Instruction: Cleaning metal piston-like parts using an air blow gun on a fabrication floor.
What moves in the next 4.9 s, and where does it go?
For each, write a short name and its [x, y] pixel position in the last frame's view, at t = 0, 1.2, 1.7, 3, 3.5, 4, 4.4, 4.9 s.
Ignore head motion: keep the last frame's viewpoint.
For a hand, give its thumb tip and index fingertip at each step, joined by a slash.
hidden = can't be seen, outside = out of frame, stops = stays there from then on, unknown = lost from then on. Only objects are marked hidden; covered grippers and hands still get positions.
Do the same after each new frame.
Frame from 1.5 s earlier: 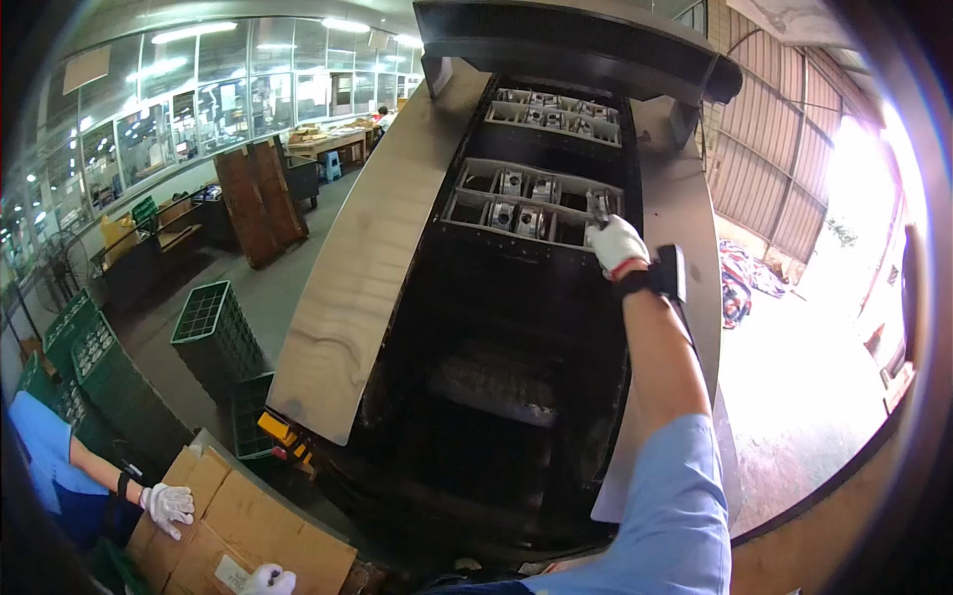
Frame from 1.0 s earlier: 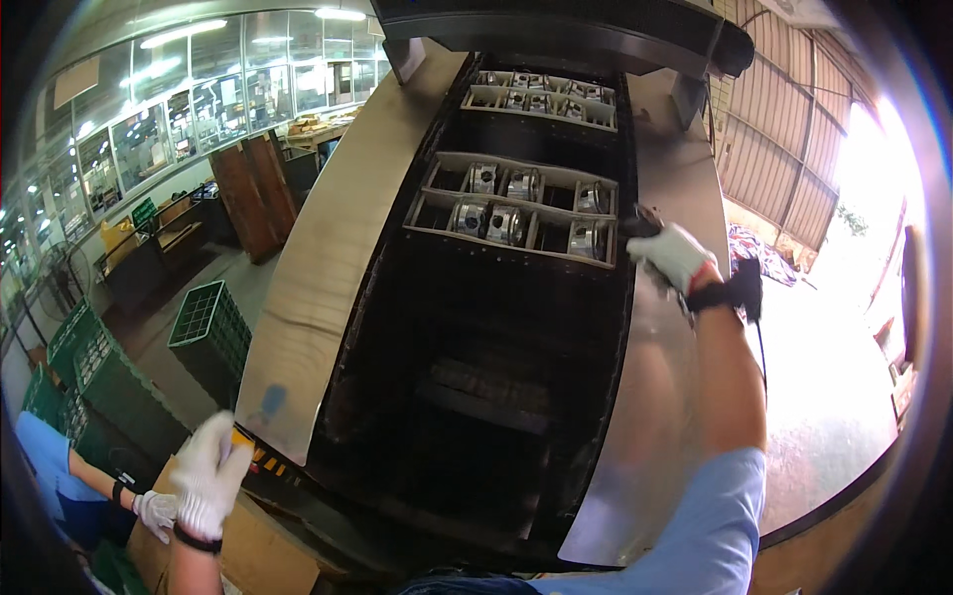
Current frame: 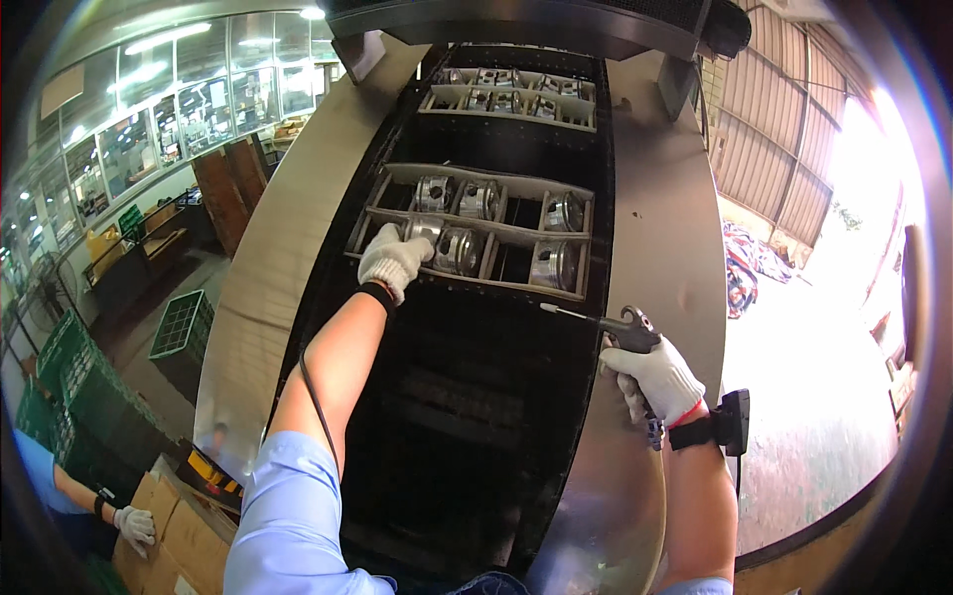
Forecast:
black air blow gun: [628, 330] [353, 561] [281, 592] [609, 498] [440, 522] [293, 567] [323, 553] [631, 506]
silver metal piston: [424, 238] [180, 514] [169, 553] hidden hidden hidden hidden hidden
silver metal piston: [459, 250] [459, 250] [459, 250] [448, 245] [337, 431] [198, 517] [168, 575] hidden
left hand: [420, 244]/[400, 240] [228, 514]/[166, 467] [186, 549]/[169, 530] [441, 247]/[434, 228] [315, 417]/[347, 409] [194, 514]/[191, 494] [168, 567]/[158, 563] [385, 399]/[358, 340]
right hand: [607, 355]/[617, 370] [333, 581]/[345, 580] outside [582, 517]/[583, 521] [403, 546]/[410, 546] outside/[298, 594] [313, 574]/[324, 574] [600, 517]/[599, 524]

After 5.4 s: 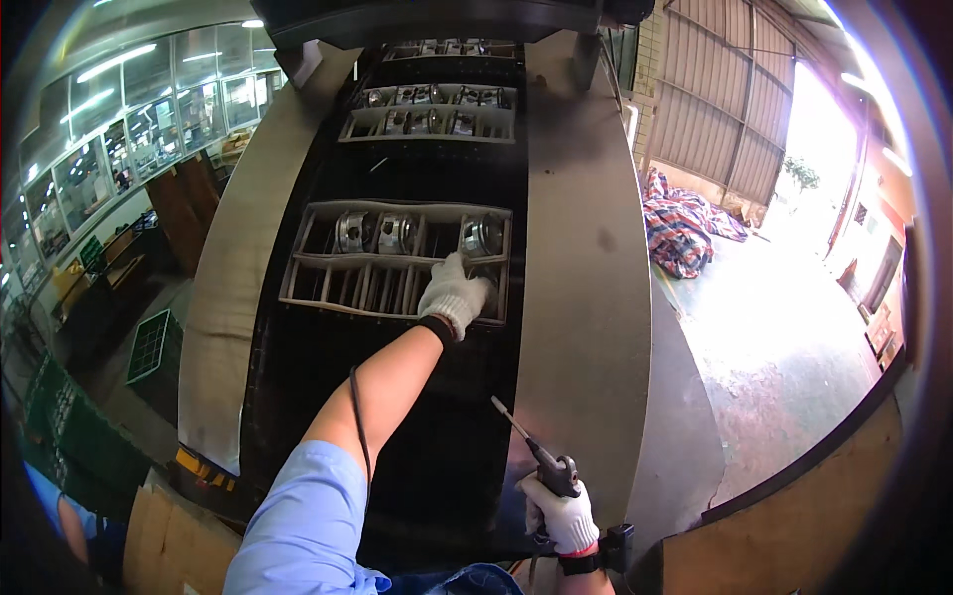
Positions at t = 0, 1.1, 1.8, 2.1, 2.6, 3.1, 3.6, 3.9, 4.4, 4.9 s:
black air blow gun: [552, 469] [314, 533] [285, 518] [545, 398] [555, 418] [548, 407] [396, 454] [360, 495] [270, 549] [575, 375]
silver metal piston: [476, 289] [238, 490] [184, 583] hidden hidden hidden hidden hidden hidden hidden
silver metal piston: [354, 232] [354, 232] [354, 232] [354, 232] [352, 235] [336, 262] [259, 367] [187, 448] [151, 552] [155, 565]
left hand: [481, 282]/[461, 262] [220, 481]/[238, 476] [175, 579]/[170, 574] [159, 519]/[140, 507] [354, 240]/[334, 241] [328, 267]/[334, 260] [275, 375]/[260, 354] [229, 459]/[175, 410] [172, 548]/[149, 530] [202, 425]/[173, 395]
right hand: [524, 485]/[527, 487] [307, 557]/[312, 561] [281, 543]/[290, 535] [507, 415]/[510, 427] [527, 434]/[527, 438] [512, 426]/[513, 431] [368, 476]/[373, 479] [333, 525]/[337, 526] [267, 575]/[276, 571] [542, 391]/[544, 406]

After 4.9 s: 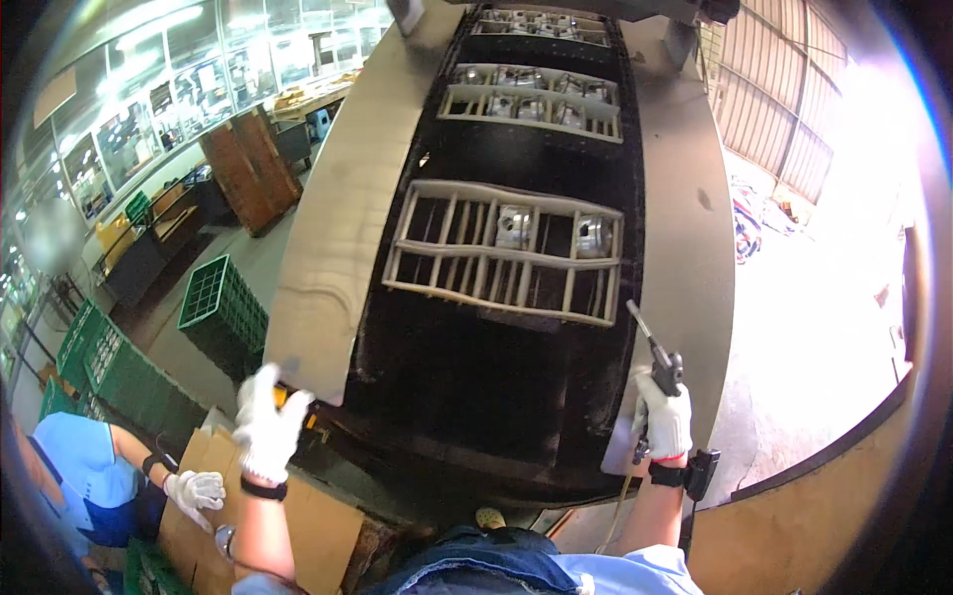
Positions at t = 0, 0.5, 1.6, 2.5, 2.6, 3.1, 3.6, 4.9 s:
black air blow gun: [664, 369] [648, 385] [444, 454] [682, 355] [670, 357] [668, 374] [676, 366] [379, 519]
silver metal piston: [514, 228] [514, 224] [314, 419] [222, 542] [222, 542] hidden hidden hidden
silver metal piston: [593, 235] [593, 235] [593, 235] [593, 235] [593, 235] [588, 244] [576, 248] [237, 534]
left hand: [306, 403]/[272, 373] [521, 236]/[495, 207] [307, 405]/[330, 395] [232, 468]/[217, 451] [290, 419]/[267, 399] [595, 250]/[574, 235] [564, 233]/[567, 232] [225, 526]/[219, 527]
right hand: [637, 380]/[636, 392] [626, 395]/[624, 400] [428, 482]/[430, 485] [654, 360]/[651, 372] [649, 368]/[647, 376] [645, 383]/[644, 385] [650, 374]/[648, 377] [374, 541]/[379, 535]

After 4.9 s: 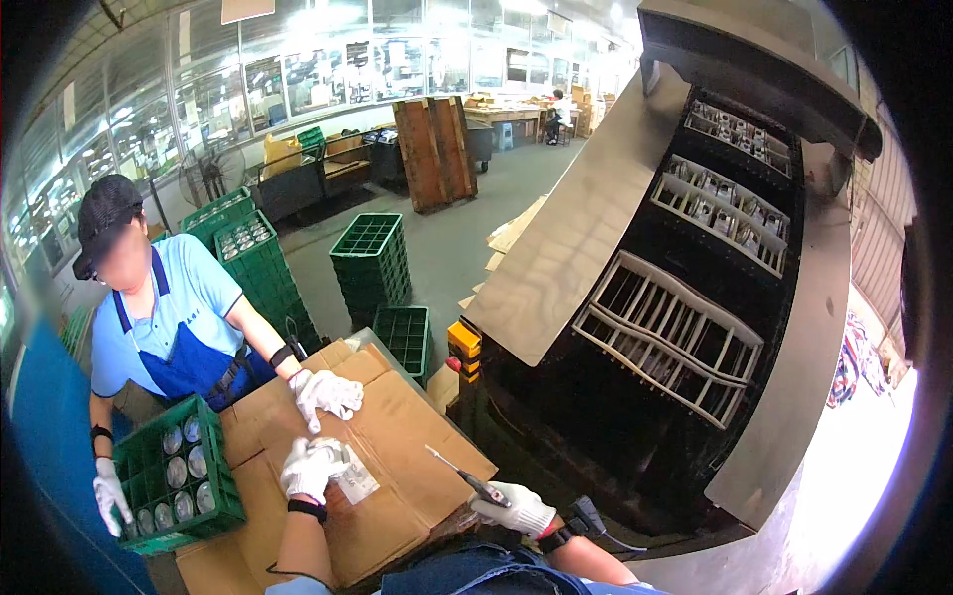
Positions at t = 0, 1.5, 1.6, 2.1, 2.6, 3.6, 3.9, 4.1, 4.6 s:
black air blow gun: [485, 491] [640, 496] [684, 450] [784, 261] [796, 279] [807, 282] [744, 318] [716, 334] [625, 402]
silver metal piston: [701, 210] [701, 210] [701, 210] [701, 210] [701, 210] [693, 219] [675, 264] [660, 276] [509, 340]
left hand: [321, 444]/[310, 443] [469, 453]/[442, 414] [466, 454]/[439, 416] [412, 399]/[415, 394] [596, 260]/[590, 224] [687, 215]/[687, 208] [666, 263]/[664, 254] [654, 276]/[646, 261] [516, 346]/[505, 316]
right hand: [472, 506]/[475, 504] [623, 507]/[627, 515] [665, 467]/[667, 461] [764, 267]/[767, 277] [787, 285]/[790, 296] [795, 293]/[796, 305] [730, 328]/[730, 338] [703, 343]/[703, 355] [616, 415]/[607, 419]

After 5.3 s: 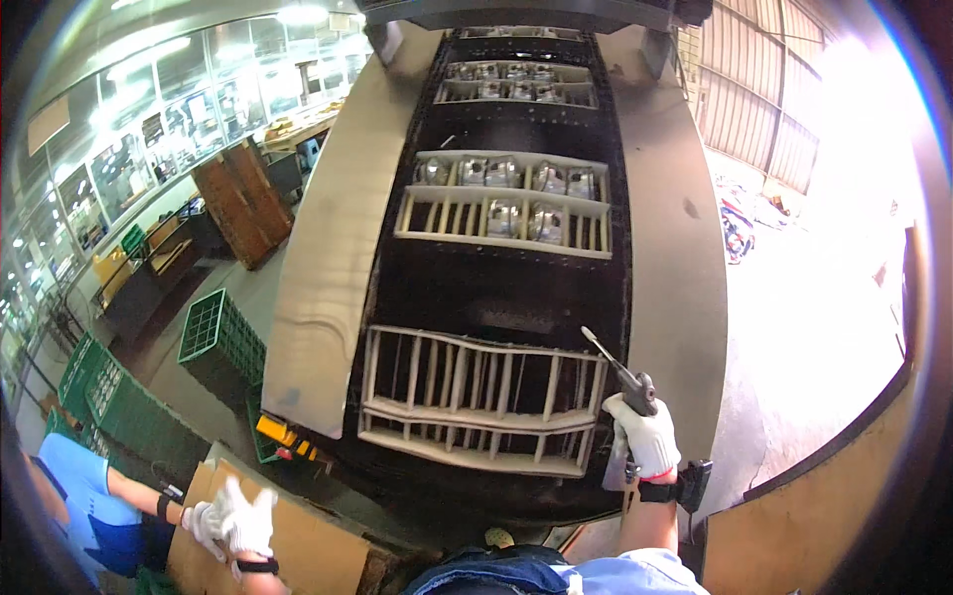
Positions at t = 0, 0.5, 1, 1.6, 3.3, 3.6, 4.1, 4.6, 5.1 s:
black air blow gun: [636, 390] [645, 406] [656, 402] [496, 455] [671, 370] [657, 373] [526, 430] [398, 536] [496, 385]
silver metal piston: [503, 220] [503, 220] [495, 242] [399, 398] hidden hidden hidden hidden hidden
silver metal piston: [545, 226] [545, 226] [545, 226] [545, 226] [549, 235] [529, 271] [398, 368] [265, 533] [252, 571]
left hand: [271, 502]/[230, 477] [497, 232]/[474, 199] [469, 227]/[487, 223] [368, 385]/[410, 386] [553, 232]/[522, 233] [519, 272]/[514, 251] [408, 379]/[388, 336] [249, 524]/[256, 516] [254, 564]/[228, 558]
right hand: [612, 402]/[612, 407] [623, 415]/[626, 409] [635, 409]/[636, 413] [468, 478]/[467, 481] [649, 383]/[649, 385] [631, 388]/[630, 388] [504, 453]/[505, 456] [383, 559]/[391, 557] [472, 421]/[475, 421]

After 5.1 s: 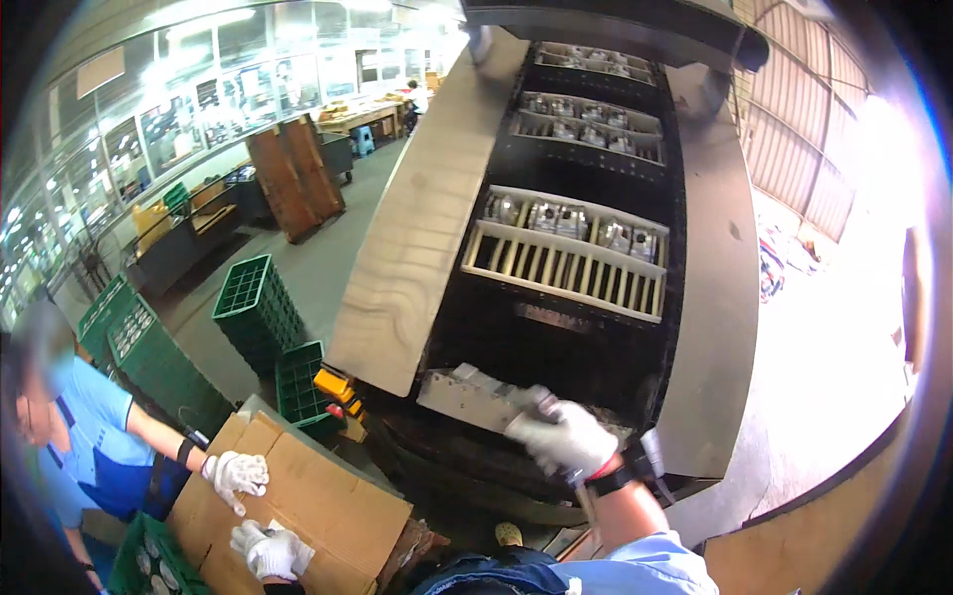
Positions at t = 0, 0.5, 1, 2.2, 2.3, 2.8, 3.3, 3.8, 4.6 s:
black air blow gun: [539, 403] [697, 320] [691, 320] [522, 401] [490, 433] [393, 509] [681, 330] [699, 349] [582, 364]
silver metal piston: [543, 217] [543, 217] [527, 221] [373, 365] [331, 401] [261, 506] [278, 511] hidden hidden
silver metal piston: [573, 223] [573, 223] [573, 223] [573, 223] [573, 223] [573, 223] [573, 223] [563, 230] [495, 308]
left hand: [278, 535]/[254, 527] [493, 310]/[474, 268] [534, 218]/[508, 218] [376, 369]/[364, 360] [330, 399]/[335, 387] [281, 511]/[235, 485] [373, 374]/[334, 345] [571, 234]/[549, 209] [465, 297]/[501, 290]
right hand: [517, 430]/[516, 430] [681, 331]/[683, 345] [677, 329]/[677, 341] [501, 424]/[499, 432] [482, 462]/[482, 470] [391, 529]/[407, 532] [661, 337]/[659, 348] [683, 357]/[679, 365] [567, 385]/[559, 392]

